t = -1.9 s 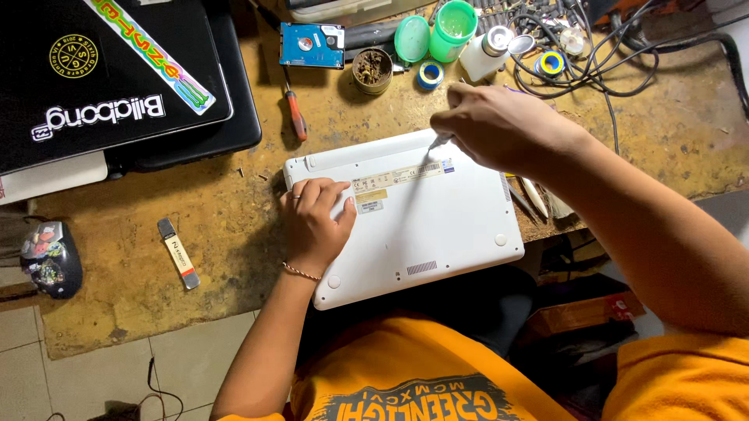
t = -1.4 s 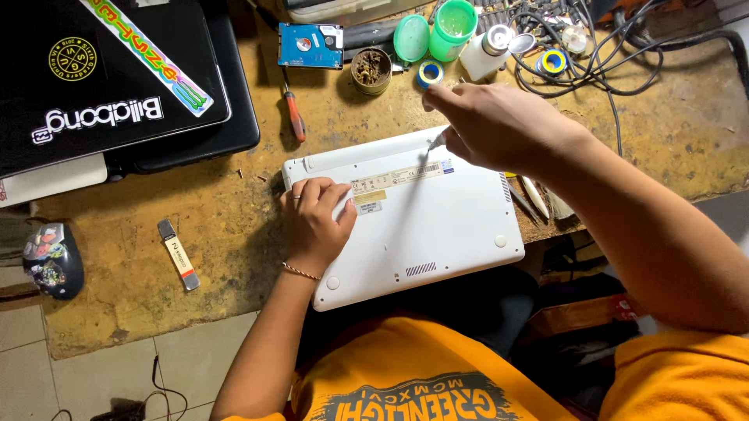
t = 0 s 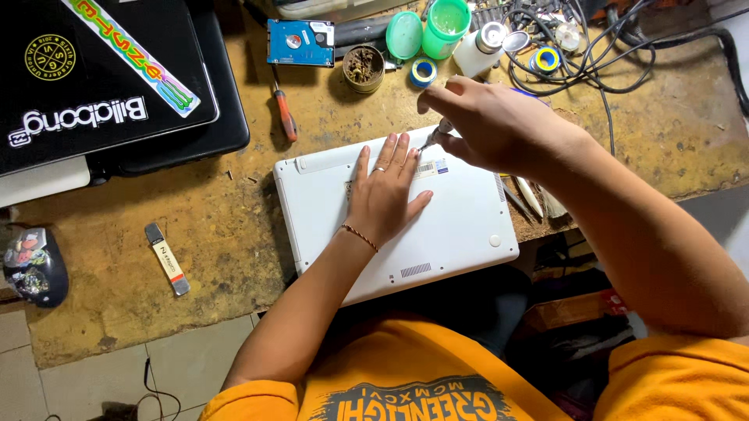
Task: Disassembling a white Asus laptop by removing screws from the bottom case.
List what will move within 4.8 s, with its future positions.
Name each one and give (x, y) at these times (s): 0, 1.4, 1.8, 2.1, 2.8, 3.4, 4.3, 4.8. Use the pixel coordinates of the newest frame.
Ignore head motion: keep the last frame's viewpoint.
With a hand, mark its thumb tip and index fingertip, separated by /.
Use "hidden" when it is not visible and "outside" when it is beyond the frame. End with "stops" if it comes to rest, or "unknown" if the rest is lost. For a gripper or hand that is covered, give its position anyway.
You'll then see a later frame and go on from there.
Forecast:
black and white precision screwdriver: (440, 130) (447, 133) (479, 126) (528, 154) (553, 206) (543, 212) stops
tiny metal screw: (419, 151) (422, 149) (418, 152) (415, 154) (408, 158) (262, 187) hidden hidden
left hand: (428, 193)/(416, 151) (417, 184)/(411, 148) (416, 161)/(419, 146) (413, 140)/(417, 146) (406, 155)/(401, 165) (261, 186)/(244, 186) (250, 196)/(243, 198) (219, 190)/(216, 184)
right hand: (447, 142)/(424, 103) (463, 136)/(442, 107) (493, 130)/(488, 116) (541, 155)/(550, 144) (562, 202)/(573, 198) (554, 212)/(564, 204) (553, 212)/(558, 190) (550, 213)/(554, 187)

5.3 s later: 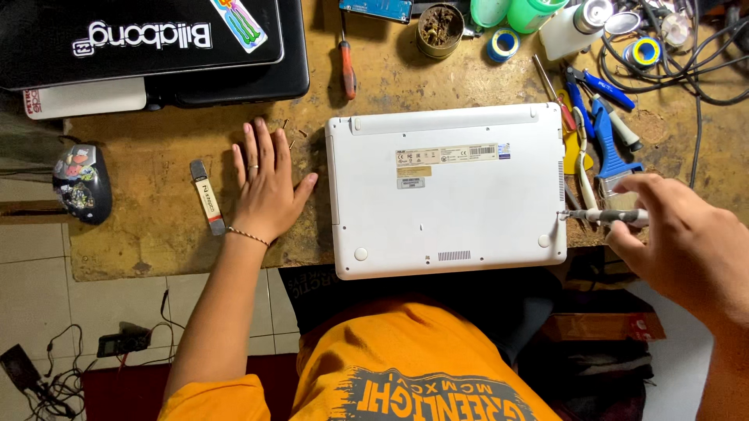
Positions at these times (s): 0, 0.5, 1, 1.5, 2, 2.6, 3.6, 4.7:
black and white precision screwdriver: (606, 216) (620, 216) (627, 218) (614, 220) (606, 210) (629, 218) (684, 248) (535, 215)
tiny metal screw: (559, 214) (568, 211) (570, 209) (568, 213) (567, 209) (579, 212) hidden hidden
left hand: (314, 174)/(278, 129) (310, 144)/(296, 113) (308, 140)/(295, 167) (415, 277)/(453, 225) (419, 264)/(449, 218) (443, 247)/(448, 214) (562, 193)/(550, 196) (282, 138)/(278, 144)
right hand: (621, 226)/(622, 187) (625, 235)/(642, 183) (626, 223)/(649, 185) (619, 223)/(647, 189) (619, 213)/(637, 198) (640, 218)/(654, 213) (721, 254)/(735, 257) (559, 215)/(568, 212)

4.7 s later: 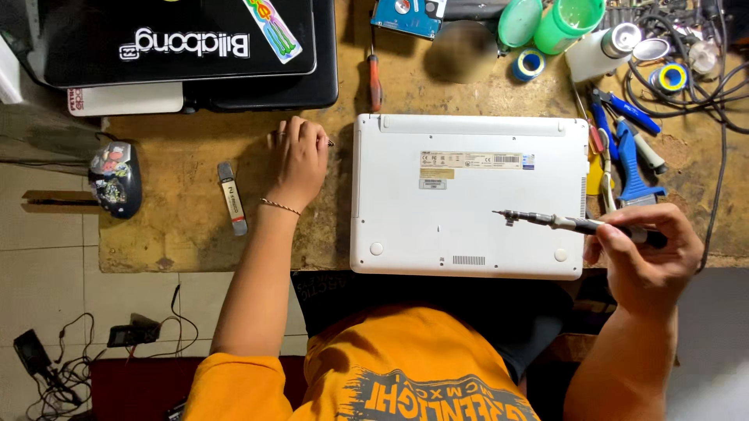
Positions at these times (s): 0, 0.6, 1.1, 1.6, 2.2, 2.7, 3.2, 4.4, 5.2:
black and white precision screwdriver: (578, 225) (425, 227) (390, 220) (357, 221) hidden hidden hidden (348, 227) (358, 223)
left hand: (322, 138)/(317, 143) (324, 153)/(321, 146) (351, 215)/(349, 207) (356, 224)/(357, 213) (368, 220)/(360, 199) (360, 228)/(347, 191) (368, 223)/(346, 199) (359, 229)/(357, 214) (360, 231)/(361, 217)
right hand: (605, 225)/(613, 223) (431, 228)/(441, 226) (398, 223)/(406, 219) (374, 231)/(390, 233) (358, 238)/(368, 226) (360, 233)/(336, 200) (360, 229)/(350, 210) (369, 232)/(342, 203) (376, 225)/(364, 210)

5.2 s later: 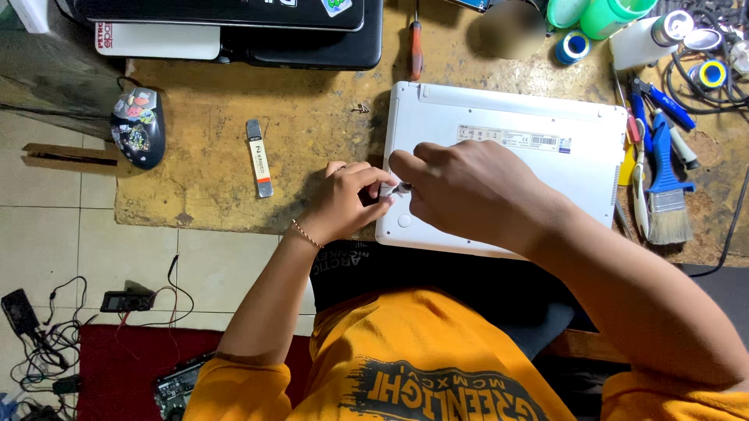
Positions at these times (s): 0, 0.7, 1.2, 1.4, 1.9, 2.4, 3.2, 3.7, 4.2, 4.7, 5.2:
black and white precision screwdriver: (403, 187) (453, 167) (486, 170) (483, 170) (433, 232) (417, 235) hidden hidden hidden hidden hidden
left hand: (390, 203)/(391, 189) (397, 182)/(395, 185) (353, 110)/(351, 119) (354, 115)/(361, 104) (377, 226)/(378, 203) (387, 252)/(387, 216) (394, 261)/(388, 198) (408, 249)/(399, 202) (390, 242)/(395, 188) (388, 241)/(368, 224) (386, 238)/(378, 220)
right hand: (423, 191)/(410, 174) (464, 173)/(468, 158) (503, 183)/(510, 162) (504, 184)/(508, 161) (442, 243)/(453, 227) (426, 244)/(432, 232) (399, 249)/(377, 237) (399, 246)/(389, 227) (385, 254)/(372, 210) (408, 246)/(382, 227) (408, 247)/(382, 228)

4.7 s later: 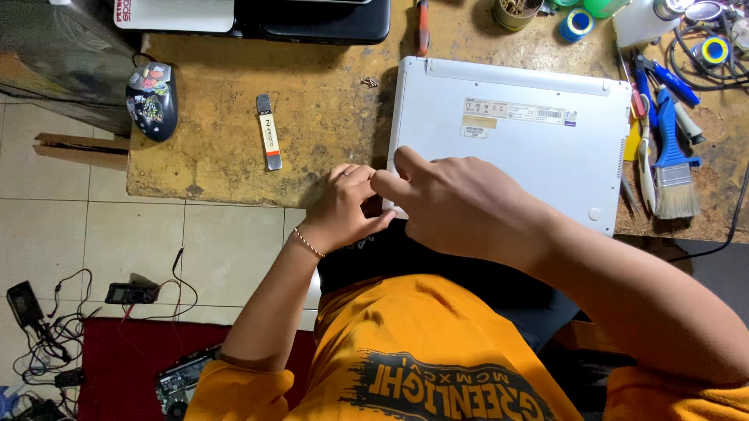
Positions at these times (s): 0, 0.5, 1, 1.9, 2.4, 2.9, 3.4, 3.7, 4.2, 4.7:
black and white precision screwdriver: hidden hidden (399, 202) (487, 164) (565, 186) (540, 225) (525, 225) (524, 224) (522, 225) (504, 217)
left hand: (395, 213)/(375, 198) (393, 212)/(386, 193) (392, 210)/(388, 201) (368, 131)/(370, 126) (363, 84)/(370, 76) (403, 132)/(408, 114) (461, 223)/(469, 204) (450, 230)/(471, 202) (454, 222)/(470, 200) (462, 198)/(473, 198)
right hand: (417, 205)/(391, 186) (417, 206)/(391, 187) (403, 201)/(400, 180) (503, 177)/(514, 157) (580, 195)/(602, 183) (545, 238)/(565, 229) (534, 239)/(552, 232) (535, 233)/(552, 238) (534, 236)/(552, 237) (508, 231)/(529, 227)

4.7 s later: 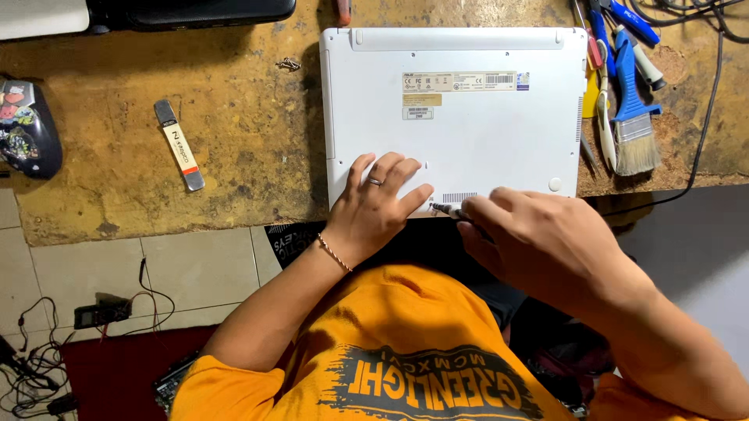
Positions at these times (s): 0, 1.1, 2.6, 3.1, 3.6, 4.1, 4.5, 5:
black and white precision screwdriver: (458, 213) (446, 211) (441, 211) (438, 210) (445, 213) (466, 213) (526, 206) (555, 212)
tiny metal screw: (432, 206) (429, 208) (430, 210) (431, 209) (433, 209) (432, 206) (424, 192) (276, 100)
left hand: (414, 190)/(426, 188) (416, 217)/(421, 186) (420, 213)/(425, 189) (423, 215)/(424, 189) (423, 212)/(424, 191) (424, 213)/(424, 197) (426, 192)/(423, 192) (281, 100)/(280, 100)
right hand: (463, 228)/(486, 221) (487, 228)/(482, 225) (468, 229)/(464, 210) (480, 236)/(452, 206) (473, 237)/(463, 206) (486, 228)/(486, 214) (539, 229)/(548, 192) (566, 218)/(587, 225)

